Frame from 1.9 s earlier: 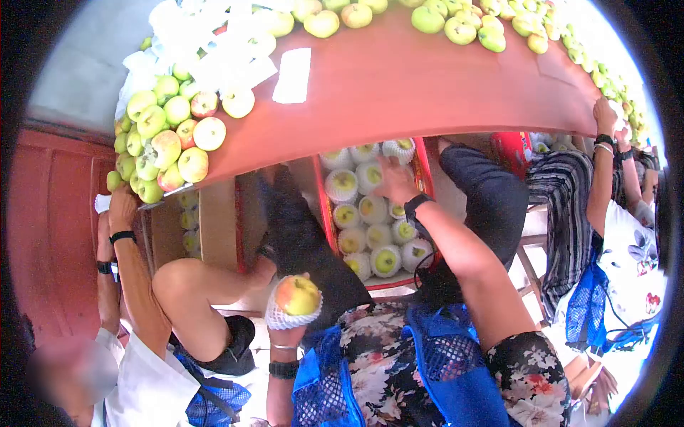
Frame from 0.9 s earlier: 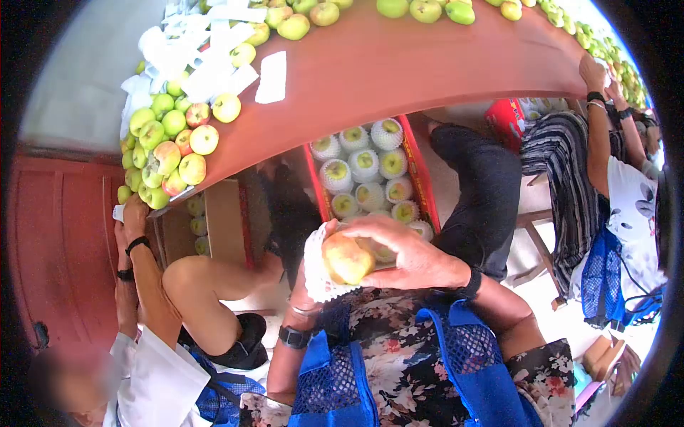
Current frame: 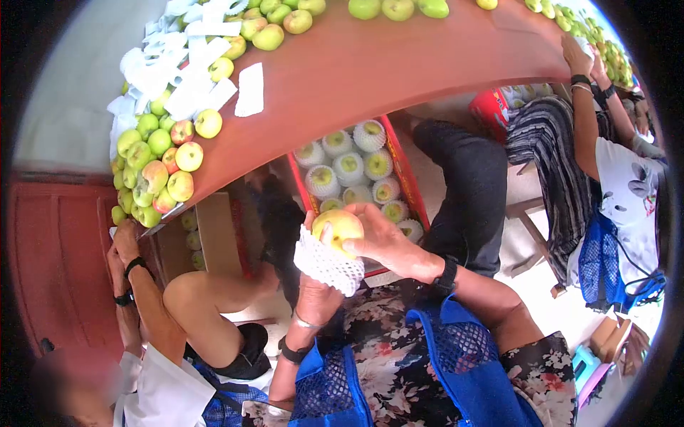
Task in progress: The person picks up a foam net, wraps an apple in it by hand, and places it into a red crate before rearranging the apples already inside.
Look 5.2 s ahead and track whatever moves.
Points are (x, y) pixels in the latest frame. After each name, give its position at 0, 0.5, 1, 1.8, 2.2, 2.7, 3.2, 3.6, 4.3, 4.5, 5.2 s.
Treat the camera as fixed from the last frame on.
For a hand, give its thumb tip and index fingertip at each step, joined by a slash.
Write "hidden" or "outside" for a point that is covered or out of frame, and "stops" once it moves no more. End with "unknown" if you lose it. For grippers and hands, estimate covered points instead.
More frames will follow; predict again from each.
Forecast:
yellow apple with red blush: (338, 233) (350, 246) (351, 240) (350, 238) (331, 231) (344, 248) (336, 231) (336, 243) (376, 221) (374, 224) (370, 232)
white foam net: (328, 264) (331, 257) (333, 256) (334, 239) (324, 225) (333, 228) (335, 219) (343, 235) (374, 219) (372, 222) (366, 227)
left hand: (326, 245)/(317, 215) (361, 270)/(342, 229) (336, 273)/(337, 255) (320, 251)/(317, 229) (339, 245)/(309, 212) (353, 268)/(314, 217) (351, 245)/(309, 206) (339, 259)/(320, 212) (314, 234)/(295, 220) (353, 238)/(337, 221) (324, 235)/(330, 232)
right hand: (346, 246)/(345, 214) (345, 271)/(342, 229) (350, 259)/(335, 227) (349, 261)/(344, 212) (355, 250)/(355, 204) (366, 224)/(360, 214) (366, 229)/(364, 222) (382, 205)/(377, 174) (403, 226)/(365, 183) (405, 228)/(364, 186) (395, 241)/(364, 184)

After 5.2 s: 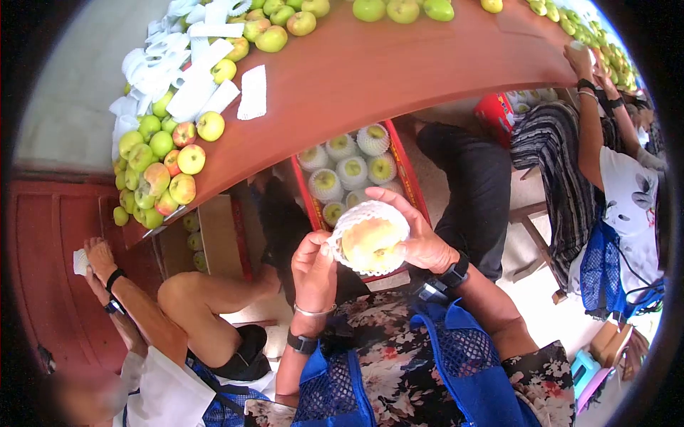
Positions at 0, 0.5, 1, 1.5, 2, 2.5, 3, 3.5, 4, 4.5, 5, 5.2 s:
yellow apple with red blush: (372, 241) (365, 239) (356, 222) (346, 226) (341, 231) (349, 229) (353, 220) (351, 216) (360, 222) (357, 230) (348, 228) (353, 234)
white foam net: (369, 236) (365, 231) (356, 214) (346, 219) (344, 226) (353, 225) (352, 216) (349, 212) (356, 223) (350, 231) (342, 231) (347, 239)
left hand: (326, 243)/(332, 240) (332, 252)/(326, 245) (345, 242)/(334, 202) (349, 247)/(310, 206) (354, 243)/(311, 207) (339, 236)/(323, 207) (348, 219)/(326, 195) (347, 222)/(321, 196) (311, 219)/(345, 203) (323, 231)/(344, 210) (324, 243)/(337, 211) (306, 237)/(342, 211)
right hand: (397, 251)/(367, 192) (371, 269)/(374, 187) (363, 254)/(367, 191) (373, 235)/(365, 180) (367, 211)/(359, 204) (371, 192)/(364, 189) (362, 255)/(359, 174) (353, 248)/(343, 186) (370, 251)/(356, 186) (368, 265)/(347, 191) (339, 262)/(349, 198) (345, 264)/(354, 205)

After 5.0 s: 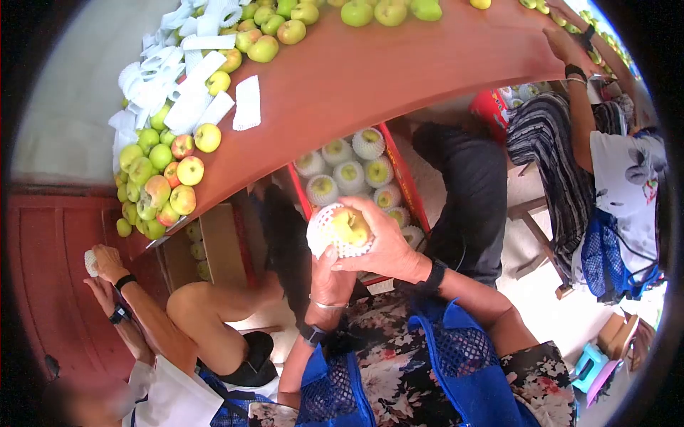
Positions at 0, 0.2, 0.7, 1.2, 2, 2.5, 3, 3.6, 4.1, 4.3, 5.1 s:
yellow apple with red blush: (344, 230) (350, 236) (351, 237) (357, 249) (361, 248) (343, 274) (335, 275) (332, 285) (349, 217) (346, 195) (322, 215)
white foam net: (339, 233) (345, 242) (347, 243) (353, 255) (356, 253) (341, 277) (333, 278) (330, 290) (342, 219) (340, 197) (320, 215)
left hand: (321, 245)/(334, 214) (304, 240)/(338, 214) (303, 241)/(331, 217) (307, 240)/(351, 228) (298, 236)/(343, 219) (331, 269)/(334, 253) (300, 259)/(333, 251) (309, 280)/(330, 267) (273, 270)/(291, 259) (264, 278)/(269, 269) (298, 259)/(294, 251)
right hand: (337, 264)/(344, 200) (343, 265)/(349, 207) (349, 259)/(350, 211) (355, 272)/(352, 216) (358, 278)/(357, 216) (347, 304)/(333, 249) (339, 303)/(320, 254) (335, 304)/(316, 271) (359, 238)/(358, 197) (347, 210)/(354, 174) (330, 227)/(319, 205)

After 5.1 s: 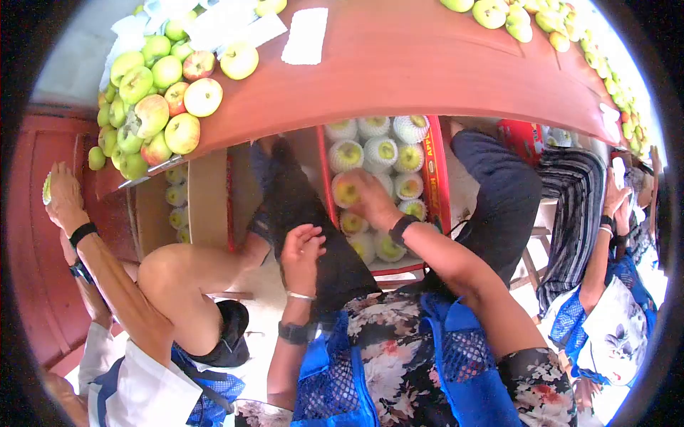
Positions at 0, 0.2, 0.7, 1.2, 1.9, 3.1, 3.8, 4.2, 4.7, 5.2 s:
white foam net: (306, 36) (306, 36) (306, 36) (306, 36) (306, 36) (353, 244) (367, 219) (349, 198) (356, 218) (394, 183)
left hand: (316, 237)/(312, 225) (349, 218)/(344, 200) (356, 217)/(349, 191) (357, 214)/(357, 185) (344, 111)/(344, 86) (388, 255)/(380, 255) (374, 216)/(373, 210) (360, 205)/(356, 196) (383, 217)/(383, 200) (373, 226)/(348, 200)
right hand: (351, 204)/(347, 178) (352, 204)/(346, 178) (379, 206)/(377, 188) (366, 201)/(368, 184) (562, 388)/(578, 391) (400, 257)/(393, 245) (439, 225)/(419, 200) (411, 240)/(405, 220) (415, 244)/(418, 219) (441, 205)/(447, 192)

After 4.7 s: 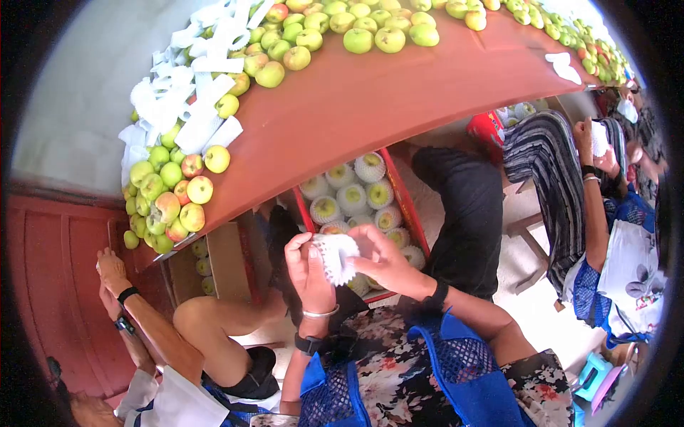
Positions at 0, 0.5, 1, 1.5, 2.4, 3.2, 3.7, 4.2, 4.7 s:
white foam net: (336, 257) (361, 220) (314, 246) (329, 250) (296, 272) (323, 251) (316, 265) (315, 251) (324, 246)
yellow-green apple with orange blush: (297, 58) (297, 58) (297, 58) (297, 58) (292, 60) (367, 212) (374, 250) (377, 256) (374, 259)
left hand: (311, 248)/(311, 236) (311, 256)/(287, 242) (311, 247)/(300, 237) (314, 247)/(309, 235) (274, 269)/(267, 247) (303, 249)/(291, 235) (338, 255)/(316, 234) (316, 250)/(331, 241) (337, 262)/(359, 247)
right hand: (348, 263)/(346, 243) (365, 228)/(366, 216) (326, 262)/(316, 247) (333, 256)/(333, 254) (289, 68)/(285, 55) (365, 231)/(359, 190) (372, 270)/(362, 243) (376, 283)/(364, 239) (378, 289)/(357, 250)

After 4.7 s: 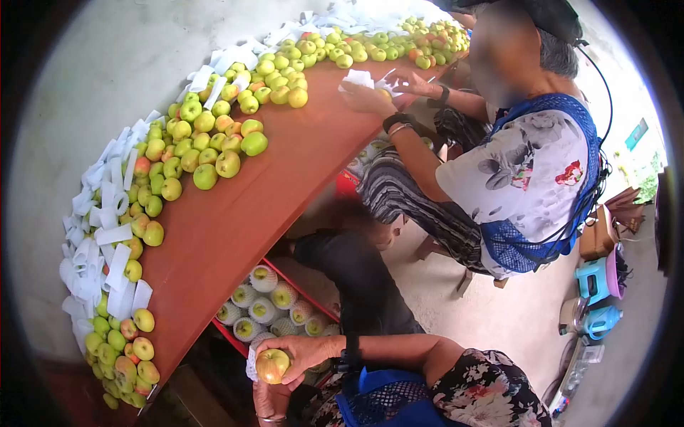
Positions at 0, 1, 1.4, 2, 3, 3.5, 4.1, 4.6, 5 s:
white foam net: (258, 359) (273, 366) (262, 368) (269, 368) (267, 357) (256, 353) (259, 351) (250, 351) (249, 354)
yellow-green apple with orange blush: (273, 365) (269, 339) (268, 354) (272, 348) (277, 344) (270, 360) (268, 368) (255, 366) (255, 367)
left hand: (254, 375)/(270, 355) (281, 385)/(273, 357) (282, 382)/(266, 359) (256, 379)/(278, 357) (239, 384)/(262, 370) (277, 371)/(242, 347) (273, 381)/(250, 354) (264, 377)/(236, 364) (271, 376)/(238, 370)
right hand: (287, 384)/(258, 363) (267, 346)/(260, 331) (270, 365)/(261, 345) (278, 359)/(263, 342) (286, 344)/(269, 334) (280, 376)/(258, 336) (279, 354)/(275, 351) (276, 358)/(275, 353) (279, 367)/(273, 356)

